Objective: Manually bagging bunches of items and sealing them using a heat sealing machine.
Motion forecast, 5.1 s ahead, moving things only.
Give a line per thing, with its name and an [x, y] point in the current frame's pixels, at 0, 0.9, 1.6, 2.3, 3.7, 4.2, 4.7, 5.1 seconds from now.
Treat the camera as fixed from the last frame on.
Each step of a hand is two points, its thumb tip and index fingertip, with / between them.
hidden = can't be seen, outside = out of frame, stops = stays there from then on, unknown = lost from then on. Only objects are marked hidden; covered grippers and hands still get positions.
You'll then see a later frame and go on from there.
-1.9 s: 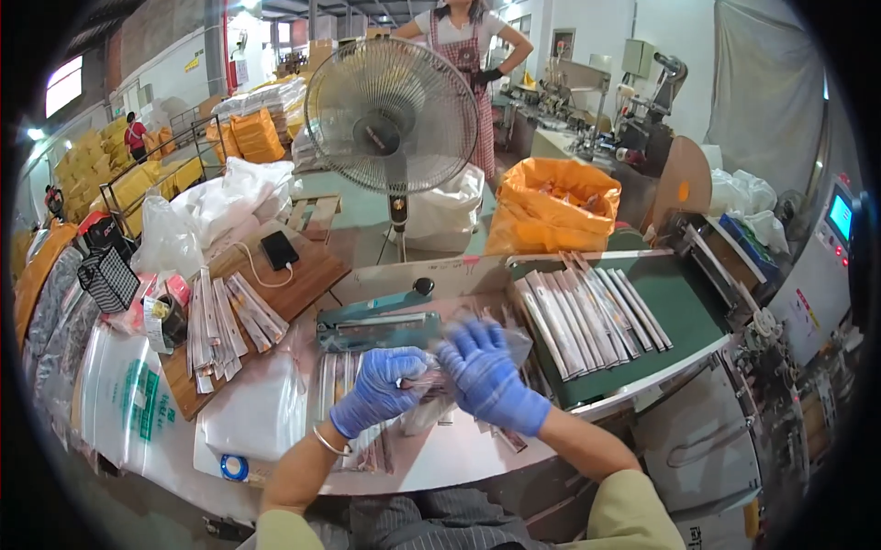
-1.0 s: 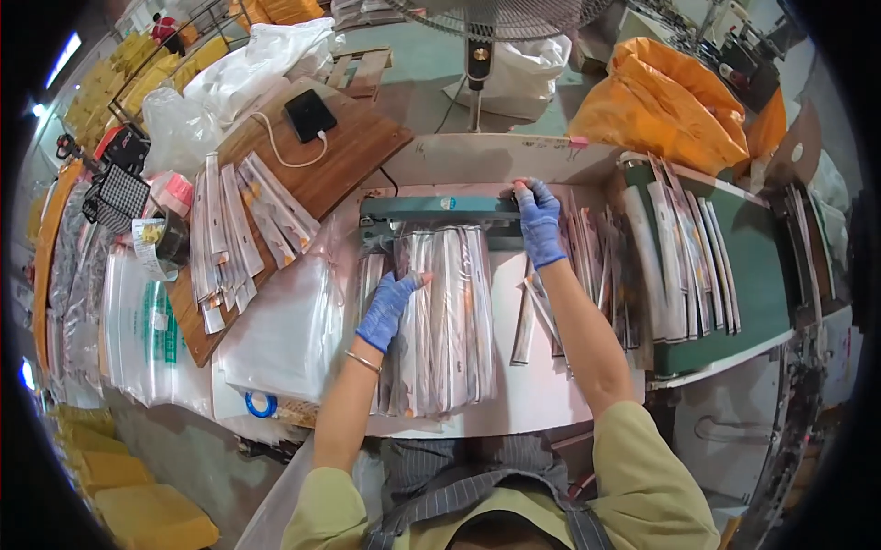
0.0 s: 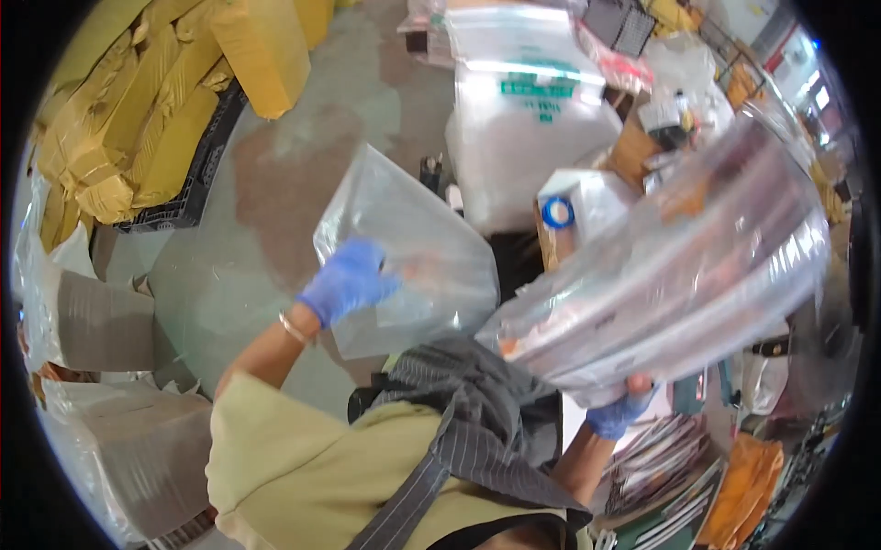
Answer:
clear bag of long packets: [668, 268] [568, 205] [433, 236] hidden hidden hidden hidden hidden
clear bag of long packets: [681, 302] [588, 235] [464, 220] hidden hidden hidden hidden hidden
large clear sack with green print: [409, 261] [410, 263] [430, 265] [436, 176] [503, 226] [488, 196] stops
bunch of long paper-sleeved packets: hidden hidden hidden hidden [668, 473] [657, 443] [615, 444] [666, 431]
left hand: [413, 273]/[388, 265] [472, 198]/[483, 193] [385, 243]/[394, 225] [400, 221]/[414, 191] [513, 122]/[504, 108] [650, 452]/[653, 409] [607, 435]/[616, 424] [593, 432]/[634, 415]
right hand: [633, 370]/[642, 335] [590, 290]/[589, 259] [482, 269]/[497, 234] [468, 248]/[477, 237] [636, 325]/[666, 325] [667, 444]/[660, 464] [614, 440]/[609, 430] [619, 436]/[651, 431]

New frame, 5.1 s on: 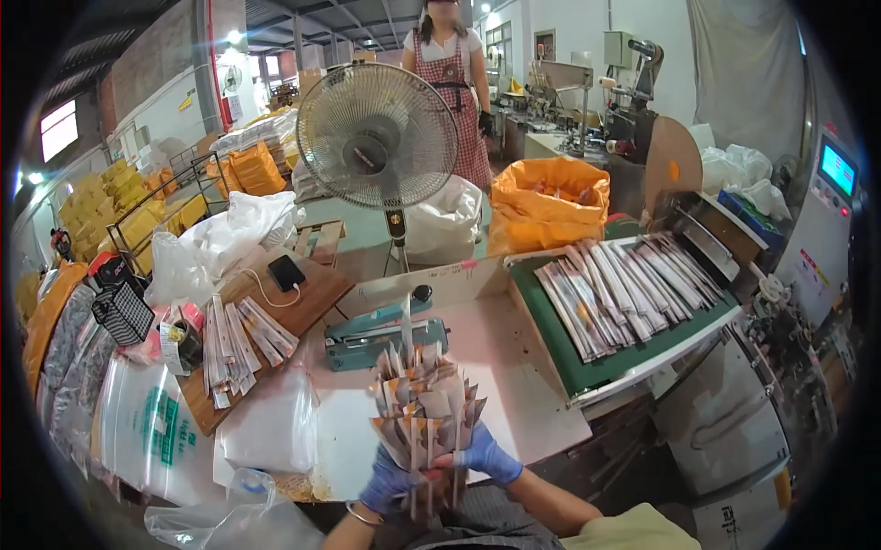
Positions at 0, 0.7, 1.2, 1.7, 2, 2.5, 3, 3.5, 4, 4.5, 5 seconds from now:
bunch of long paper-sleeved packets: [424, 419] [407, 381] [432, 487] [399, 515] [397, 510] [410, 509] [397, 535] [400, 407] [372, 367] [408, 380] [406, 385]
small clear plastic bag: hidden hidden hidden [272, 433] [282, 434] [312, 448] [307, 460] [401, 416] [367, 363] [404, 368] [402, 381]
left hand: [442, 475]/[426, 432] [407, 401]/[400, 355] [416, 453]/[421, 435] [279, 433]/[273, 431] [350, 443]/[344, 446] [305, 464]/[294, 444] [350, 515]/[350, 491] [362, 410]/[365, 383] [326, 340]/[319, 339] [423, 389]/[405, 365] [398, 371]/[395, 366]
right hand: [440, 457]/[449, 403] [418, 407]/[411, 355] [412, 427]/[397, 437] [375, 453]/[368, 461] [355, 453]/[359, 465] [387, 447]/[380, 456] [353, 471]/[342, 470] [443, 415]/[441, 398] [403, 305]/[408, 288] [390, 271]/[398, 277] [407, 278]/[407, 280]

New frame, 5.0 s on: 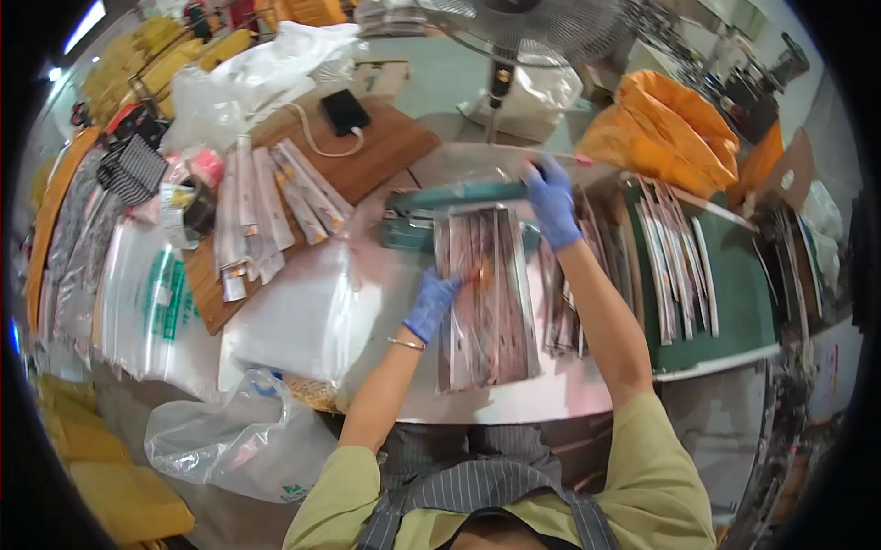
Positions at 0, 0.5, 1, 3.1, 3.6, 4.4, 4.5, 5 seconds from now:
teal heat sealer lever: [461, 195] [475, 215] [469, 182] stops
bunch of long paper-sleeved packets: [485, 296] [443, 331] stops
small clear plastic bag: [485, 291] [444, 326] stops
bunch of long paper-sleeved packets: [571, 296] [571, 296] [571, 296] [560, 301] [578, 322] [460, 456] [456, 459] [463, 452]
small clear plastic bag: hidden [313, 321] [357, 330] hidden hidden [346, 330] [350, 330] [448, 335]
left hand: [478, 273]/[472, 263] [311, 328]/[308, 324] [342, 289]/[337, 295] [531, 282]/[539, 278] [518, 363]/[527, 318] [352, 371]/[338, 351] [352, 373]/[346, 349] [430, 394]/[446, 391]
right hand: [527, 162]/[524, 163] [546, 206]/[541, 205] [405, 304]/[409, 300] [565, 289]/[562, 264] [574, 385]/[602, 292] [449, 391]/[424, 383] [435, 394]/[410, 386] [469, 395]/[484, 322]

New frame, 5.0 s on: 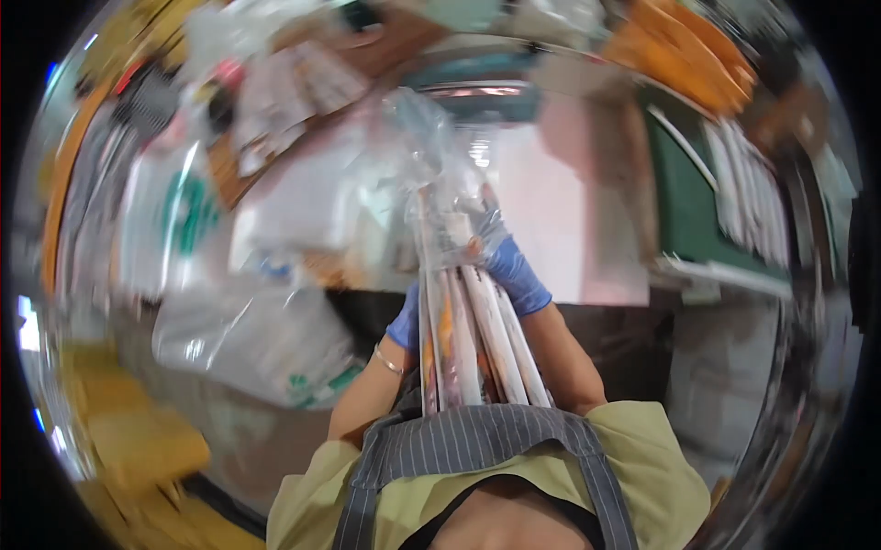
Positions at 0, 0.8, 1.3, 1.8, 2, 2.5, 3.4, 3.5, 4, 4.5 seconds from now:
teal heat sealer lever: [468, 66] [468, 66] [468, 66] [446, 68] [461, 82] [459, 68] stops
large clear sack with green print: [255, 344] [255, 344] [255, 344] [255, 344] [255, 344] [255, 344] [279, 385] [284, 395] [339, 435] [329, 431]
bunch of long paper-sleeved packets: [441, 197] [441, 197] [441, 197] [441, 197] [441, 197] [441, 197] [184, 374] [243, 393] [310, 453] [324, 424]
small clear plastic bag: [442, 191] [442, 191] [442, 191] [442, 191] [442, 191] [442, 191] [179, 374] [237, 393] [308, 454] [322, 425]
bunch of long paper-sleeved packets: [465, 323] [636, 176] [570, 134] [506, 143] [470, 161] [422, 174] [178, 435] [231, 437] [309, 465] [322, 437]
small clear plastic bag: [447, 199] [559, 154] [540, 162] [505, 158] [471, 176] [430, 183] [184, 403] [248, 412] [324, 462] [338, 432]
left hand: [433, 271]/[449, 269] [462, 88]/[477, 59] [561, 158]/[548, 138] [480, 121]/[485, 126] [448, 145]/[452, 152] [414, 132]/[422, 138] [209, 425]/[193, 407] [212, 440]/[195, 416] [283, 508]/[256, 496] [271, 490]/[258, 489]
right hand: [467, 243]/[482, 182] [640, 148]/[638, 142] [572, 144]/[581, 133] [498, 25]/[500, 23] [528, 65]/[524, 63] [476, 136]/[516, 119] [229, 396]/[190, 353] [290, 385]/[254, 359] [348, 436]/[322, 426] [351, 413]/[339, 403]

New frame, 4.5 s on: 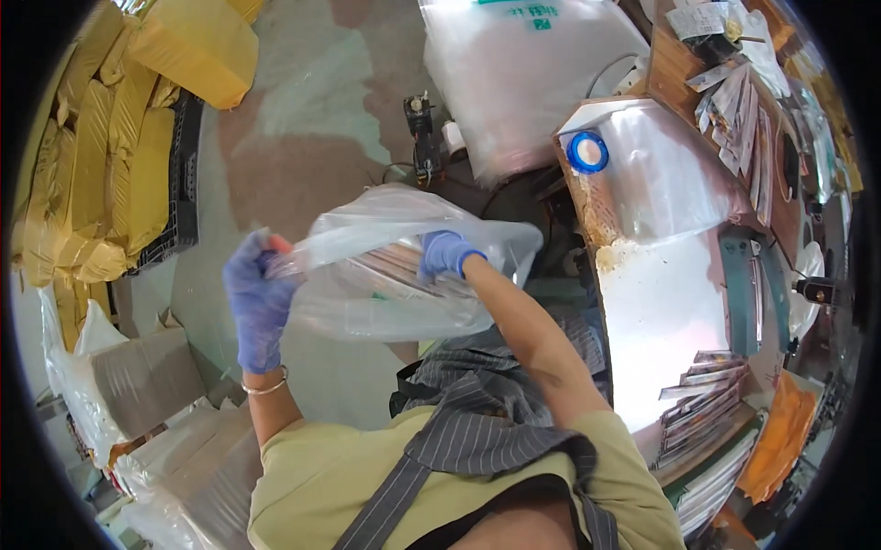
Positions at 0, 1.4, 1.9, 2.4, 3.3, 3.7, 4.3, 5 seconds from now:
large clear sack with green print: [392, 268] [497, 151] stops
bunch of long paper-sleeved packets: [705, 406] [705, 406] [707, 407] [697, 396] [708, 421] [634, 402] [613, 378] [583, 384]
small clear plastic bag: hidden hidden hidden hidden hidden [667, 190] [670, 210] [676, 267]
left hand: [294, 265]/[280, 246] [661, 355]/[682, 329] [697, 389]/[698, 362] [712, 398]/[712, 376] [701, 422]/[727, 390] [669, 226]/[668, 220] [662, 271]/[655, 263] [615, 315]/[652, 314]
right hand: [430, 286]/[425, 259] [734, 369]/[755, 369] [723, 426]/[723, 437] [712, 396]/[704, 383] [722, 410]/[751, 392] [681, 360]/[675, 350] [661, 312]/[650, 311] [653, 307]/[654, 278]

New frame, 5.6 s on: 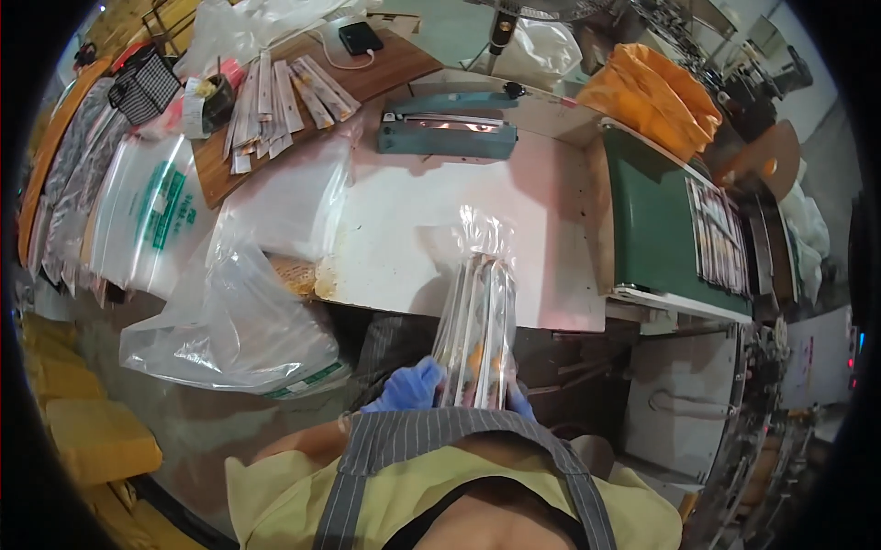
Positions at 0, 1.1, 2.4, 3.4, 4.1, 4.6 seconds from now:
bunch of long paper-sleeved packets: [475, 334] [484, 194] [419, 220] [433, 225] stops
small clear plastic bag: [475, 302] [483, 178] [420, 214] [433, 219] stops
single long paper sleeve: hidden hidden hidden [663, 351] [585, 258] [520, 273]
single long paper sleeve: hidden hidden hidden [590, 370] [521, 348] [493, 352]
left hand: [435, 371]/[440, 367] [505, 202]/[494, 167] [363, 185]/[377, 189] [590, 320]/[594, 305] [537, 307]/[528, 314] [490, 325]/[488, 327]
right hand: [519, 352]/[491, 356] [495, 107]/[497, 108] [480, 218]/[476, 207] [617, 378]/[618, 377] [634, 226]/[636, 237] [572, 211]/[564, 208]

